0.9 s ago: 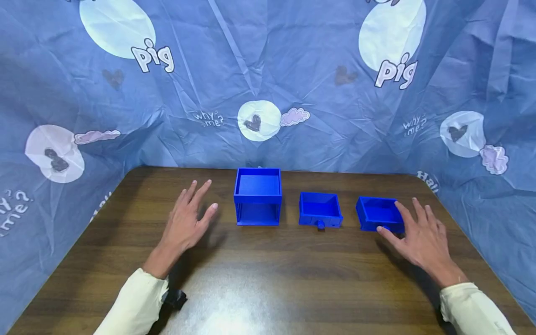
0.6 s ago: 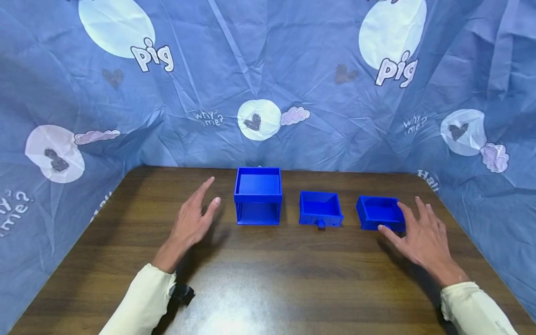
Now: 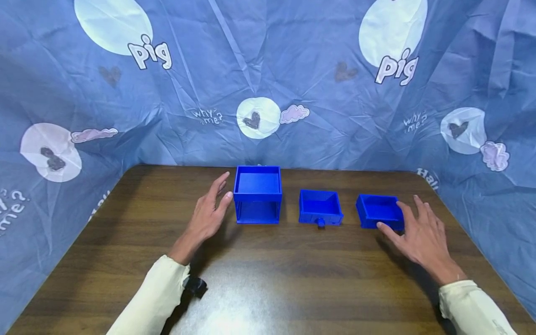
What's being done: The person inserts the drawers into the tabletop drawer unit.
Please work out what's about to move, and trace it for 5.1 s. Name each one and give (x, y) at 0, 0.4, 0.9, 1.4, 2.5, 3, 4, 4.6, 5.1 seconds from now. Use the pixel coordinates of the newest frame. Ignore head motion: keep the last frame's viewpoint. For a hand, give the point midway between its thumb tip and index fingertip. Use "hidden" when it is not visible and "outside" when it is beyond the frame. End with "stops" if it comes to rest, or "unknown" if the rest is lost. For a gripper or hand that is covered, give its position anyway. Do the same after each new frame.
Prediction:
left hand: (230, 182) (237, 181) stops
right hand: (380, 211) (381, 209) (381, 205) (377, 204) (352, 213) (338, 220) (322, 221) (317, 221) (313, 220)

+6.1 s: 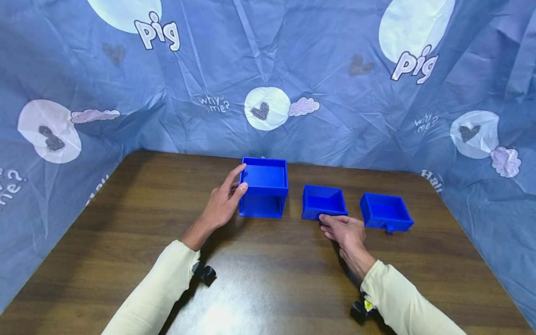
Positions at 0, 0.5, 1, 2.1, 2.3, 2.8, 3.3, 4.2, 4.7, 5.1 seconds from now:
blue plastic drawer with knob: (324, 203) (325, 204) (324, 207) (316, 212) (313, 216) (308, 219) (304, 224) (304, 228) (298, 230) (294, 231)
right hand: (317, 214) (316, 215) (314, 218) (308, 224) (305, 228) (301, 232) (297, 237) (296, 243) (292, 245) (288, 246)

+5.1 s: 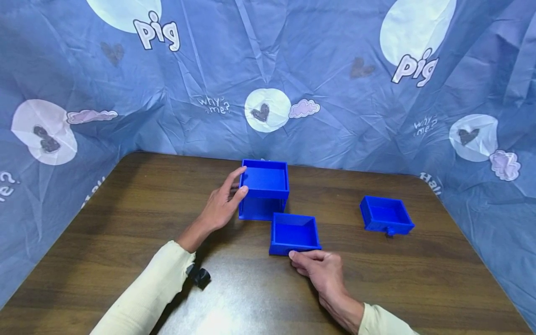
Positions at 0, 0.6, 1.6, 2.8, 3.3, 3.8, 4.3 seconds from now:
blue plastic drawer with knob: (295, 234) (285, 236) (271, 235) (264, 229) stops
right hand: (288, 249) (279, 251) (266, 251) (259, 244) stops

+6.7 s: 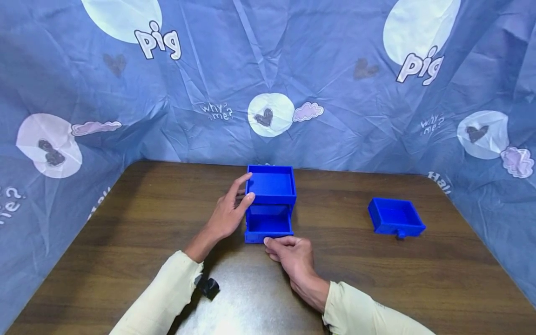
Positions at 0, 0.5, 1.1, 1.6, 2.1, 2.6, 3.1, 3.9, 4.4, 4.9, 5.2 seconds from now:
right hand: (264, 237) (263, 233) (264, 230) (264, 227) (264, 225) (264, 223) (263, 221) (264, 219) (264, 219) (270, 221) (277, 220)

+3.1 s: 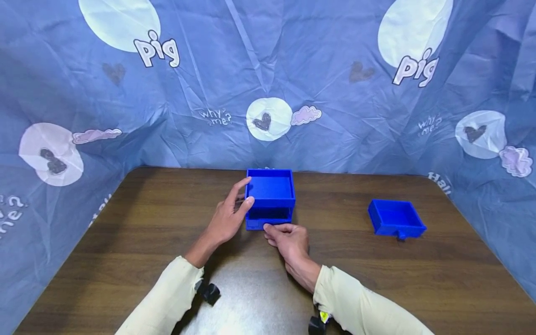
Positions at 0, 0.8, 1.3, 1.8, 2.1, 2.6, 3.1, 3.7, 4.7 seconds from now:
right hand: (263, 224) (264, 223) (264, 223) (270, 224) (276, 224) (283, 223) (294, 221) (312, 222) (339, 224)

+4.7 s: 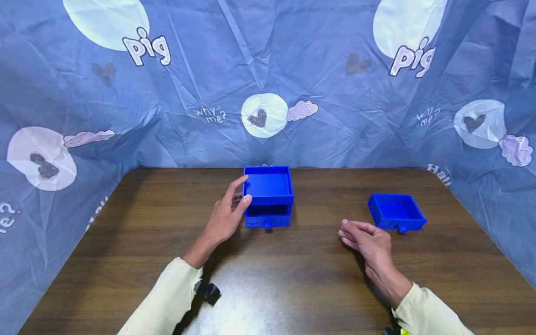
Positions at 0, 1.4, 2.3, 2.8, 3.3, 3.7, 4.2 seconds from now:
right hand: (338, 220) (368, 222) (391, 219) (406, 218) (406, 222) (401, 222) (394, 220)

